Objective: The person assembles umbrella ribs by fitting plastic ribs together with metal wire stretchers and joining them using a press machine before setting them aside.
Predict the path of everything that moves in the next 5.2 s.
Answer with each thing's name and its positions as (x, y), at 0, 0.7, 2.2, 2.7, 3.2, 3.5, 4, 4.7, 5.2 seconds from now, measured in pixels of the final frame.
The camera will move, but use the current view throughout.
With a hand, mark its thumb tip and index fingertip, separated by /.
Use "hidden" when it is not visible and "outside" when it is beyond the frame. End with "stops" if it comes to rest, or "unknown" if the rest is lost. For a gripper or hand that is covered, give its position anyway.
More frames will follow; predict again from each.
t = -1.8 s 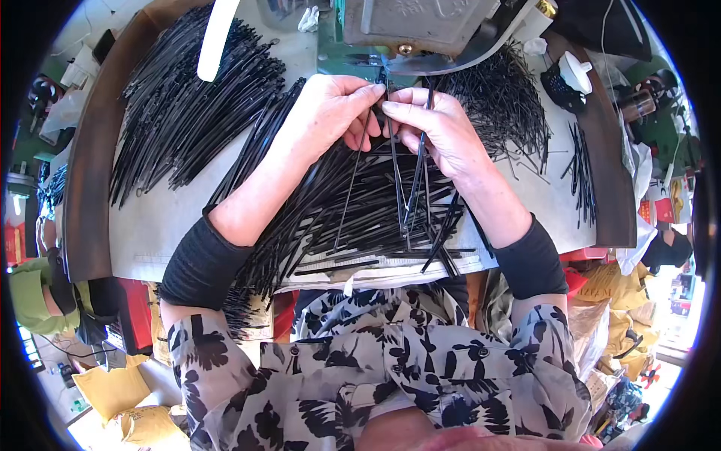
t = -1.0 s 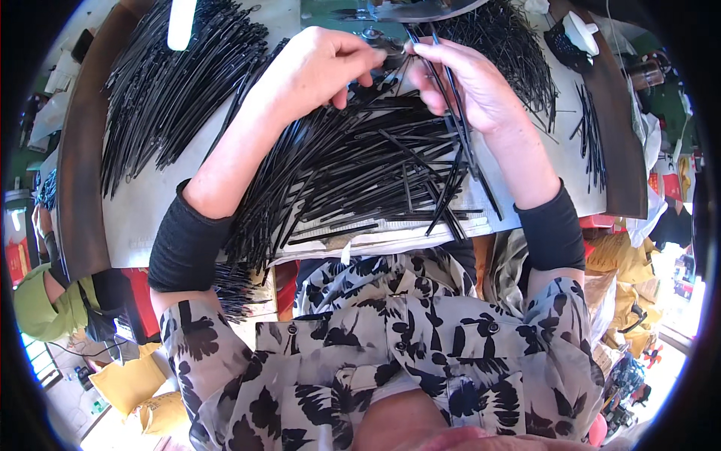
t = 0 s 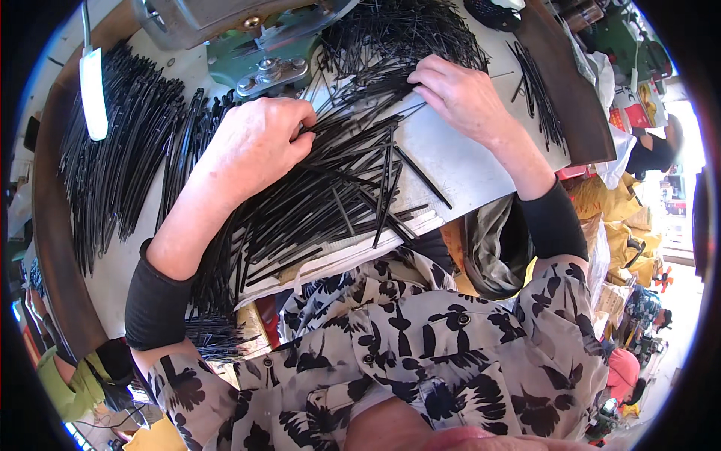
short black rib: hidden (290, 113) (249, 108) (244, 101) (241, 102) (240, 103) (243, 102) (333, 102) (351, 87)
left hand: (308, 140)/(300, 128) (282, 118)/(295, 106) (259, 72)/(271, 77) (258, 67)/(269, 77) (256, 65)/(268, 78) (255, 66)/(265, 78) (258, 67)/(268, 79) (251, 82)/(253, 85) (173, 134)/(172, 131)
right hand: (425, 92)/(416, 81) (391, 75)/(385, 66) (305, 85)/(298, 85) (304, 82)/(298, 83) (304, 83)/(296, 83) (305, 82)/(297, 81) (308, 83)/(300, 82) (351, 31)/(333, 32) (348, 30)/(329, 34)

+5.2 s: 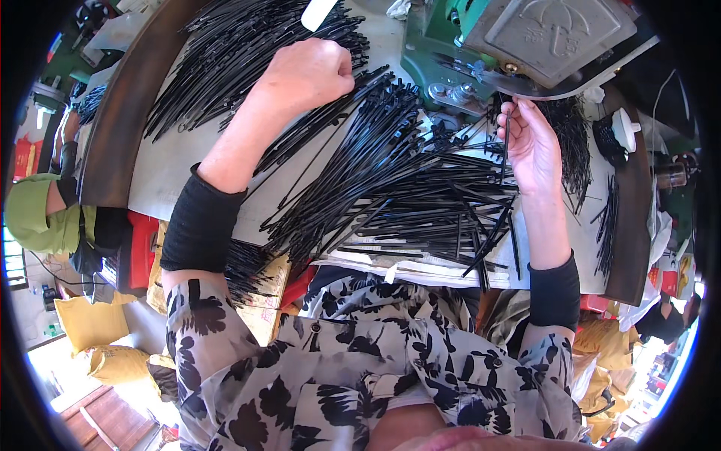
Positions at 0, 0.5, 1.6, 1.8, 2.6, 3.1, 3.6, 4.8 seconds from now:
short black rib: (505, 147) (474, 171) (487, 173) (487, 175) (485, 178) (484, 146) (480, 112) (476, 86)
long black rib: hidden hidden (387, 122) (384, 125) (388, 125) (408, 126) (455, 116) (451, 79)
left hand: (343, 79)/(337, 75) (429, 99)/(424, 96) (454, 93)/(444, 94) (454, 95)/(445, 101) (457, 93)/(450, 101) (459, 103)/(450, 108) (460, 122)/(441, 132) (449, 74)/(435, 88)
right hand: (527, 104)/(513, 97) (466, 129)/(455, 125) (476, 124)/(466, 118) (475, 126)/(465, 119) (475, 124)/(464, 118) (457, 153)/(443, 158) (496, 116)/(478, 107) (517, 99)/(504, 92)

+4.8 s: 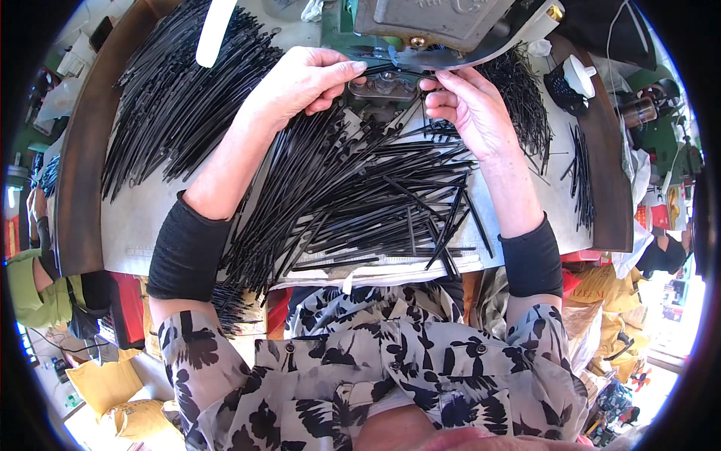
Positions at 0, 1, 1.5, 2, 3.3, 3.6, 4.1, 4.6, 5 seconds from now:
short black rib: (400, 70) (400, 75) (403, 106) (414, 167) (413, 156) (405, 156) (427, 169) (423, 163) (425, 172)
long black rib: (372, 70) (375, 75) (403, 109) (417, 176) (415, 163) (406, 163) (400, 166) (397, 159) (403, 165)
slender black rib: hidden hidden hidden (332, 88) hidden hidden (336, 155) (338, 169) (339, 169)
left hand: (366, 65)/(358, 83) (373, 70)/(362, 87) (345, 123)/(322, 111) (356, 70)/(352, 65) (384, 71)/(387, 68) (383, 74)/(373, 92) (385, 76)/(386, 92) (391, 77)/(386, 102) (393, 76)/(386, 102)
right hand: (447, 72)/(434, 68) (456, 71)/(445, 62) (417, 124)/(410, 109) (401, 143)/(386, 124) (404, 127)/(389, 111) (403, 119)/(394, 121) (401, 110)/(391, 112) (400, 102)/(390, 104) (400, 98)/(386, 105)

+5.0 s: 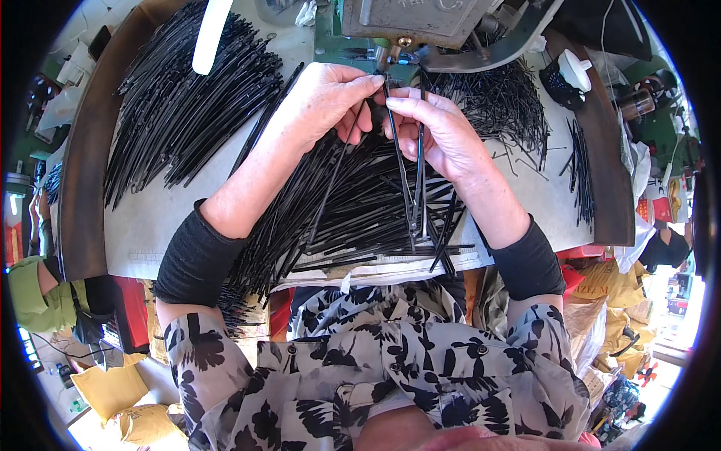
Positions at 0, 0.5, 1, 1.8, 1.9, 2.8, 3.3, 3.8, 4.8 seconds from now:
short black rib: (421, 169) (454, 150) (500, 144) hidden hidden hidden hidden hidden hidden
long black rib: (400, 163) (447, 153) (500, 144) hidden hidden hidden hidden hidden hidden
slender black rib: (337, 169) (417, 167) hidden hidden hidden hidden hidden hidden hidden
left hand: (387, 76)/(382, 102) (388, 98)/(379, 111) (393, 132)/(390, 118) (397, 136)/(392, 131) (401, 136)/(395, 128) (403, 134)/(396, 127) (396, 146)/(390, 139) (404, 129)/(403, 117) (390, 140)/(391, 127)
right hand: (394, 97)/(382, 105) (446, 101)/(430, 114) (525, 80)/(506, 76) (510, 127)/(508, 112) (502, 125)/(500, 114) (489, 118)/(492, 109) (464, 115)/(467, 108) (444, 135)/(444, 125) (457, 132)/(458, 125)

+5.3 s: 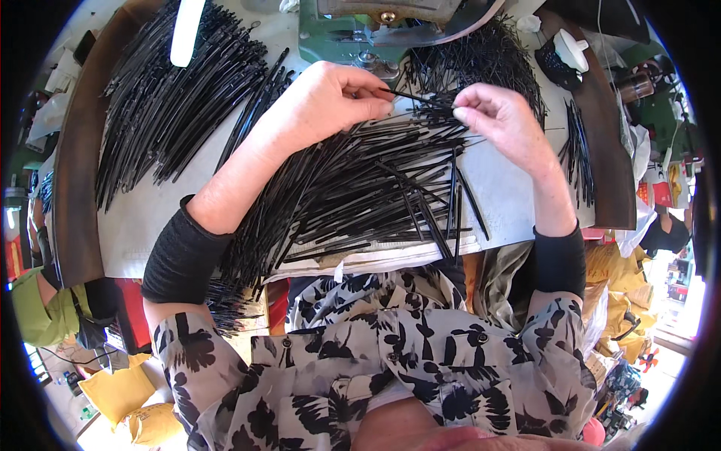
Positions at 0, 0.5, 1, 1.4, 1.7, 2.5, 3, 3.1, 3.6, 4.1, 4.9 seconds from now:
short black rib: (408, 96) (360, 89) (347, 103) (339, 101) (339, 98) (327, 89) (376, 114) (390, 115) (406, 102) (407, 103) (415, 151)
thin wire stretcher: (442, 108) (394, 118) (383, 80) (379, 85) (380, 78) (381, 70) hidden hidden hidden hidden hidden
left hand: (383, 109)/(384, 96) (357, 67)/(358, 76) (363, 81)/(370, 85) (352, 75)/(363, 77) (356, 71)/(366, 75) (356, 60)/(360, 73) (394, 87)/(389, 104) (374, 80)/(367, 92) (276, 68)/(273, 64) (279, 88)/(273, 82) (351, 67)/(366, 61)
right hand: (457, 114)/(456, 111) (410, 114)/(409, 108) (405, 84)/(401, 81) (400, 106)/(387, 95) (400, 97)/(388, 88) (398, 83)/(383, 77) (436, 63)/(418, 58) (436, 61)/(417, 58) (439, 57)/(417, 56) (438, 57)/(417, 54) (373, 106)/(357, 104)

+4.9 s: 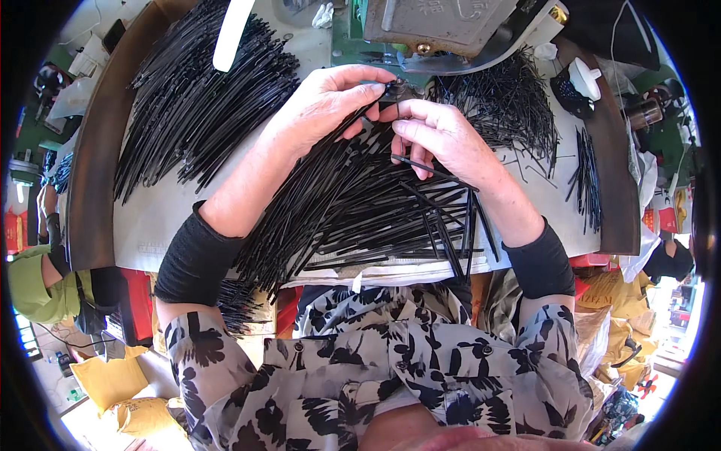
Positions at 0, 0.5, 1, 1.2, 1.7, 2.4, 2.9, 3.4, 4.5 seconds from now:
short black rib: (435, 171) (438, 162) (438, 163) (441, 164) (429, 132) (409, 88) (412, 84) (405, 74) (402, 129)
long black rib: (336, 133) (335, 122) (340, 131) (340, 129) (358, 143) (345, 117) (384, 93) (380, 78) (394, 133)
left hand: (382, 88)/(394, 82) (380, 77)/(389, 69) (387, 84)/(394, 74) (389, 81)/(389, 84) (394, 106)/(384, 119) (389, 96)/(379, 113) (386, 96)/(379, 108) (380, 71)/(377, 88) (396, 127)/(384, 134)
right hand: (399, 126)/(383, 123) (409, 114)/(390, 109) (408, 115)/(390, 113) (408, 114)/(390, 114) (400, 133)/(392, 137) (453, 80)/(433, 83) (457, 78)/(435, 81) (469, 73)/(446, 74) (414, 135)/(413, 116)

